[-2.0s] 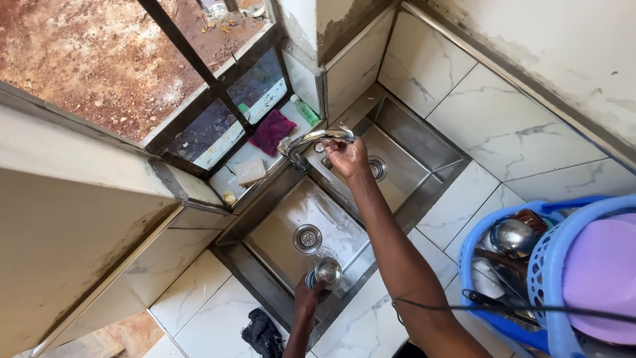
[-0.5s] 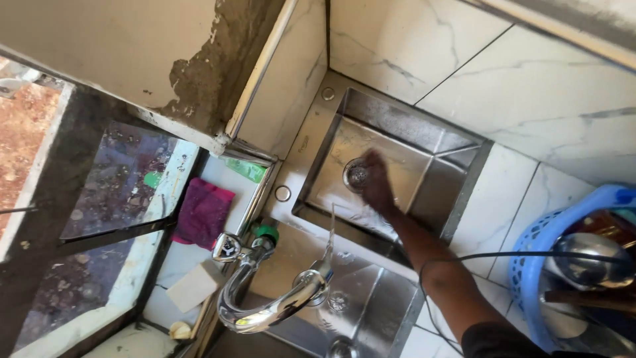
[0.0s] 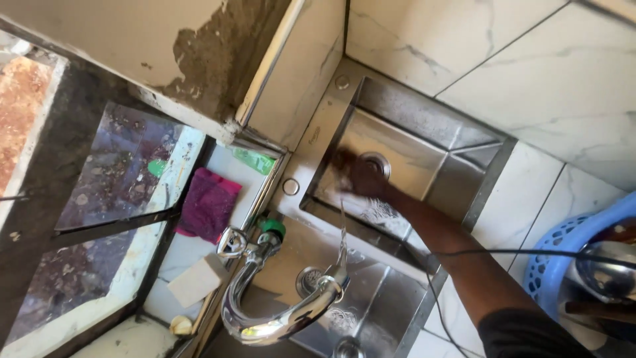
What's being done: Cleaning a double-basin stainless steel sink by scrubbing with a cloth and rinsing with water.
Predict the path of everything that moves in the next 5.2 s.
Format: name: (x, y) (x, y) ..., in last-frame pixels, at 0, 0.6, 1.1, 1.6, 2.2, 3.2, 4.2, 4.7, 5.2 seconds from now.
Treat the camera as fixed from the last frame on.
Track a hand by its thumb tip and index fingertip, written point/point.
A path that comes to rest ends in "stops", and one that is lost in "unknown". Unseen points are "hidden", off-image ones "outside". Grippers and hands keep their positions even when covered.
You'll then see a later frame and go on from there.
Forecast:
round steel sink strainer: hidden (338, 323) (325, 261) (342, 173) (331, 220) (353, 234) (421, 230) (385, 275) (325, 314)
round dark-rimmed sink strainer: hidden (321, 343) (309, 282) (312, 266) (316, 248) (306, 325) outside (225, 271) outside
right hand: (339, 192)/(350, 165) (325, 191)/(333, 192) (315, 184)/(314, 182) (345, 220)/(327, 209) (331, 226)/(315, 208) (354, 226)/(354, 210) (368, 199)/(347, 176) (367, 208)/(331, 229) (358, 216)/(345, 218)

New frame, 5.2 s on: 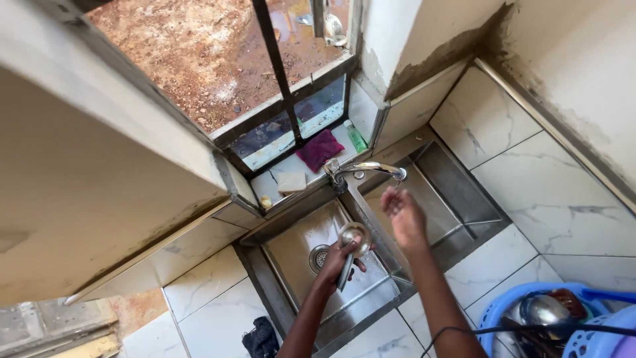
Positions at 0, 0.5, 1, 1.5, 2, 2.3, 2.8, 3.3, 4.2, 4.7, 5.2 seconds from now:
chrome swivel faucet: (368, 166) (368, 166) (368, 166) (368, 166) (368, 166) (368, 166) (368, 166) (368, 166) (368, 166) (368, 166) (355, 188)
round steel sink strainer: (355, 238) (331, 307) (329, 303) (326, 307) (316, 315) (318, 317) (327, 323) (323, 324) (327, 331) (373, 190) (366, 213)
round dark-rimmed sink strainer: (345, 271) (331, 340) (331, 341) (330, 345) (319, 354) (321, 357) outside outside outside (371, 213) (384, 232)
left hand: (359, 236)/(358, 236) (337, 308)/(340, 307) (336, 304)/(342, 305) (333, 307)/(339, 309) (323, 317)/(328, 316) (324, 320)/(329, 317) (334, 324)/(339, 324) (330, 324)/(334, 324) (334, 333)/(340, 332) (371, 193)/(378, 179) (380, 206)/(384, 203)
right hand: (403, 194)/(394, 193) (373, 148)/(370, 144) (326, 168)/(319, 170) (320, 152)/(324, 163) (394, 163)/(393, 163) (406, 165)/(414, 162) (352, 176)/(350, 172) (325, 179)/(327, 177) (394, 161)/(402, 163) (386, 179)/(382, 170) (356, 204)/(361, 194)

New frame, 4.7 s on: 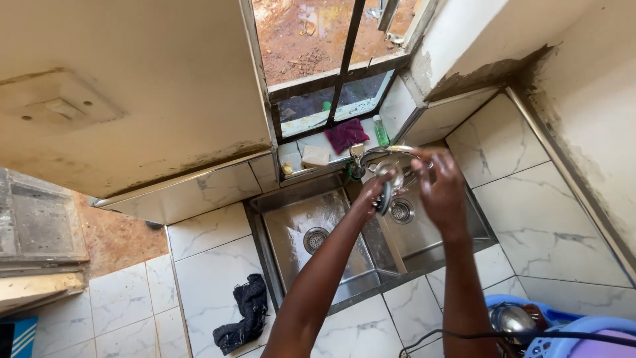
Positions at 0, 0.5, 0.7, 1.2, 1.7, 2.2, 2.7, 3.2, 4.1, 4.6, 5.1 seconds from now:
chrome swivel faucet: (388, 151) (381, 168) (382, 168) (383, 168) (383, 172) (385, 175) (385, 176) (385, 165) (401, 149) (379, 166) (380, 163)
round steel sink strainer: (392, 177) (377, 197) (372, 205) (320, 276) (323, 273) (324, 275) (351, 246) (384, 219) (377, 217) (371, 215) (372, 228)
round dark-rimmed sink strainer: (385, 197) (387, 221) (371, 231) (316, 307) (319, 304) (319, 304) (349, 268) (386, 242) (376, 239) (373, 236) (364, 234)
left hand: (391, 177)/(397, 169) (390, 195)/(392, 196) (384, 202)/(380, 211) (323, 278)/(323, 279) (327, 273)/(329, 278) (328, 275)/(331, 281) (355, 245)/(354, 252) (394, 216)/(381, 221) (390, 219)/(386, 227) (381, 215)/(379, 222) (366, 216)/(367, 221)
right hand: (416, 161)/(413, 154) (381, 180)/(385, 174) (386, 141)/(386, 153) (349, 152)/(352, 147) (361, 142)/(350, 140) (350, 149)/(348, 140) (361, 141)/(348, 137) (390, 189)/(393, 169) (417, 163)/(417, 149) (382, 181)/(384, 179) (362, 203)/(356, 205)

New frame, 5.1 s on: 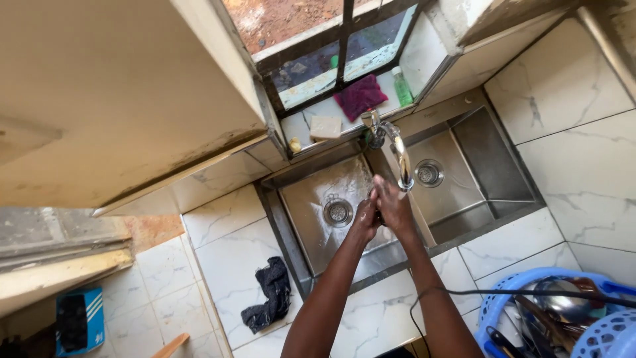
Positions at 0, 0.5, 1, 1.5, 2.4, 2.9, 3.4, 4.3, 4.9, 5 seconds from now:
round steel sink strainer: (391, 202) (393, 219) (445, 190) (442, 187) (423, 175) (421, 176) (423, 176) (425, 172) (441, 172) (432, 171)
round dark-rimmed sink strainer: (383, 207) (374, 205) (320, 243) (327, 281) stops
left hand: (384, 188)/(385, 191) (382, 211)/(378, 208) (326, 247)/(321, 242) (334, 283)/(330, 274) stops
right hand: (376, 180)/(370, 181) (379, 222)/(388, 203) (447, 190)/(449, 180) (445, 185)/(452, 181) (427, 184)/(428, 179) (423, 180)/(421, 170) (433, 184)/(437, 181) (424, 174)/(422, 175) (450, 170)/(436, 167) (447, 171)/(425, 163)

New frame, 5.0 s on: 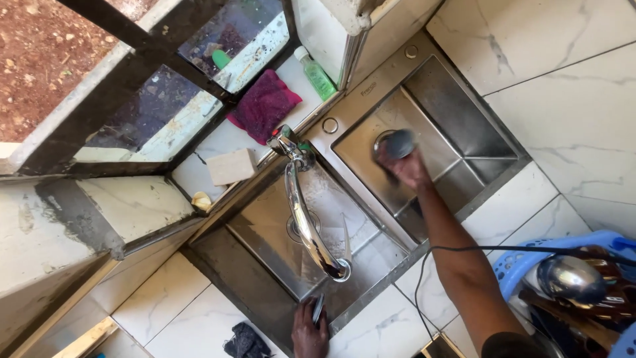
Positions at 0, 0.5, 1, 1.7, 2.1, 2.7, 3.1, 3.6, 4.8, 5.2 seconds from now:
chrome swivel faucet: (301, 216) (301, 216) (301, 216) (301, 216) (301, 216) (339, 165) (338, 169) (341, 163) (331, 180) (326, 191)
round dark-rimmed sink strainer: (318, 308) (318, 309) (319, 309) (320, 304) (323, 296) (325, 296) (326, 294) (325, 294) (325, 296) (320, 294)
left hand: (323, 309)/(316, 297) (323, 309)/(315, 297) (323, 310)/(317, 299) (325, 308)/(316, 293) (327, 300)/(318, 289) stops
right hand: (416, 143)/(389, 136) (392, 144)/(397, 140) (395, 150)/(393, 143) (389, 140)/(388, 134) (368, 169)/(357, 147) (283, 151)/(286, 130) (260, 155)/(279, 129) (270, 129)/(302, 121) (276, 150)/(286, 135) (306, 111)/(300, 105)

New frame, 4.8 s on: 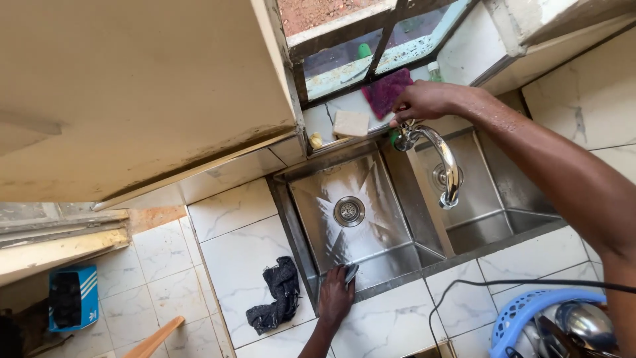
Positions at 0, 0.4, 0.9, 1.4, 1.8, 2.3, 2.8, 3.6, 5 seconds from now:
round dark-rimmed sink strainer: (351, 273) (349, 269) (366, 258) (381, 225) (371, 225) (391, 239) (395, 236) stops
left hand: (352, 278)/(348, 266) (353, 273)/(347, 263) (376, 264)/(377, 255) (356, 260)/(352, 242) (357, 261)/(345, 250) (339, 229)/(313, 219) (369, 221)/(355, 204) (370, 197)/(358, 179) (356, 228)/(345, 217)
right hand: (391, 124)/(395, 119) (431, 101)/(420, 100) (354, 265)/(361, 242) (376, 230)/(374, 211) (362, 234)/(365, 213) (380, 244)/(392, 221) (388, 244)/(399, 223) stops

